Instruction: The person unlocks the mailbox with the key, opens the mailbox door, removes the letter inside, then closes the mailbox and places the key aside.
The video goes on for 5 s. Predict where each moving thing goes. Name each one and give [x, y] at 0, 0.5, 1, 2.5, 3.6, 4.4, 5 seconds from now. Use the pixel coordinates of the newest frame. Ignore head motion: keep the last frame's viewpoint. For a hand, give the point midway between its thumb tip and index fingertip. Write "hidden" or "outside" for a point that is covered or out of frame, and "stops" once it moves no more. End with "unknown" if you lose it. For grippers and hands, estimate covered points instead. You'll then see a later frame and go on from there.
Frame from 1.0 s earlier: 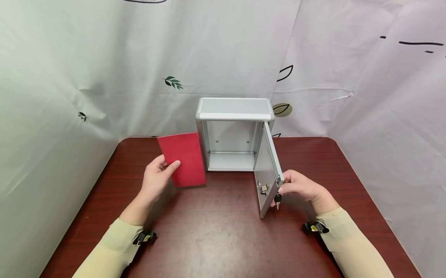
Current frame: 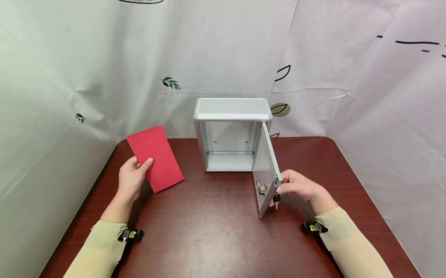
red envelope: [156, 159] [147, 161] [143, 166] [146, 172] stops
left hand: [146, 159] [135, 160] [132, 164] [129, 177] [147, 166] [183, 147] [192, 140]

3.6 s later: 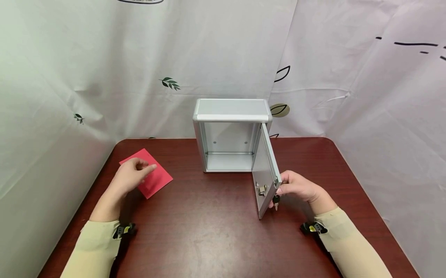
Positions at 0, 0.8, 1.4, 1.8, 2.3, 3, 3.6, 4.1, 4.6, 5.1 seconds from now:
silver mailbox door with red characters: [265, 170] [264, 170] [265, 170] [265, 170] [265, 171] [263, 170] [258, 170] [251, 169] [244, 165] [239, 162]
bunch of black-headed keys: [276, 198] [276, 199] [276, 199] [276, 199] [276, 199] [275, 199] [266, 199] [253, 197] [242, 194] [232, 189]
left hand: [146, 166] [182, 148] [192, 141] [195, 140] stops
right hand: [271, 198] [272, 198] [272, 199] [272, 199] [271, 198] [270, 198] [262, 198] [249, 197] [236, 193] [225, 187]

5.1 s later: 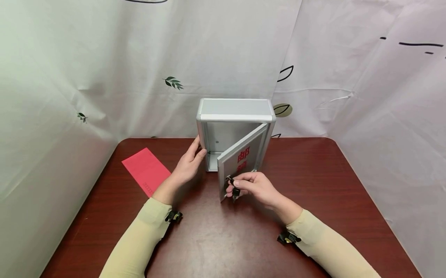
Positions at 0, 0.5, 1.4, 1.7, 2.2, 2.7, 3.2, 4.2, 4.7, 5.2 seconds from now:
silver mailbox door with red characters: [242, 161] [238, 157] [235, 151] [235, 150] stops
bunch of black-headed keys: [235, 188] [226, 182] [219, 170] [218, 167] [217, 165] [216, 163] [216, 162] stops
right hand: [228, 186] [220, 178] [211, 165] [211, 163] [210, 160] stops

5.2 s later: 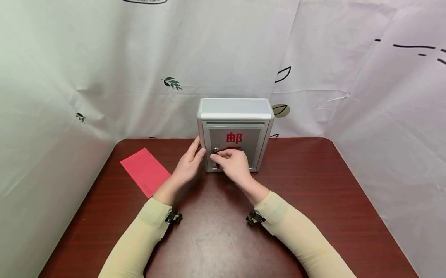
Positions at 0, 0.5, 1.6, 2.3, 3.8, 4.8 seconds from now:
bunch of black-headed keys: [217, 159] [216, 156] [217, 155] [217, 155] [224, 182] [228, 188]
right hand: [209, 156] [210, 157] [214, 161] [214, 160] [216, 181] [223, 185]

